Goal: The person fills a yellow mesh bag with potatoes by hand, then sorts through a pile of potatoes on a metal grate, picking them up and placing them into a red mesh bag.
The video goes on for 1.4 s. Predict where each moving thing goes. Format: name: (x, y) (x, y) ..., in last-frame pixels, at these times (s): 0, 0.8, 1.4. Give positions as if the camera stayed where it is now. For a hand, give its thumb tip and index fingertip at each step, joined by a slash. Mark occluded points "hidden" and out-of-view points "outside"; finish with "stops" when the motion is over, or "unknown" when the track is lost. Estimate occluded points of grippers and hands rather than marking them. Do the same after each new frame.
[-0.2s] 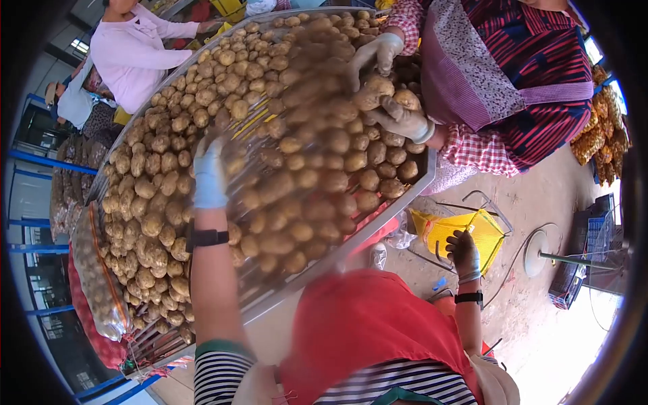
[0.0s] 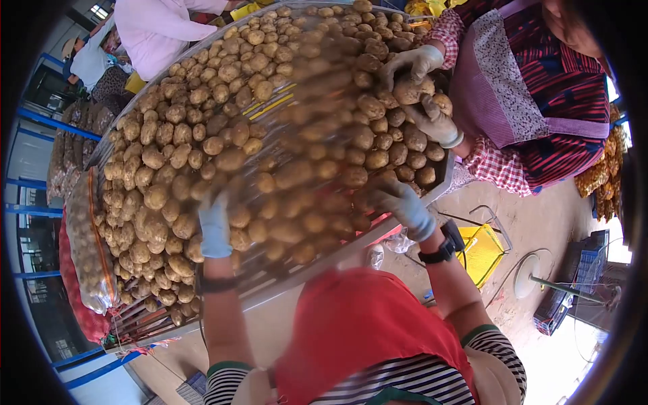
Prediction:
large oblong brown potato: hidden (357, 158) (382, 205)
left hand: (222, 192)/(220, 182) (312, 210)/(284, 186) (393, 234)/(369, 189)
right hand: (378, 200)/(369, 186) (387, 144)/(354, 136) (378, 228)/(401, 171)

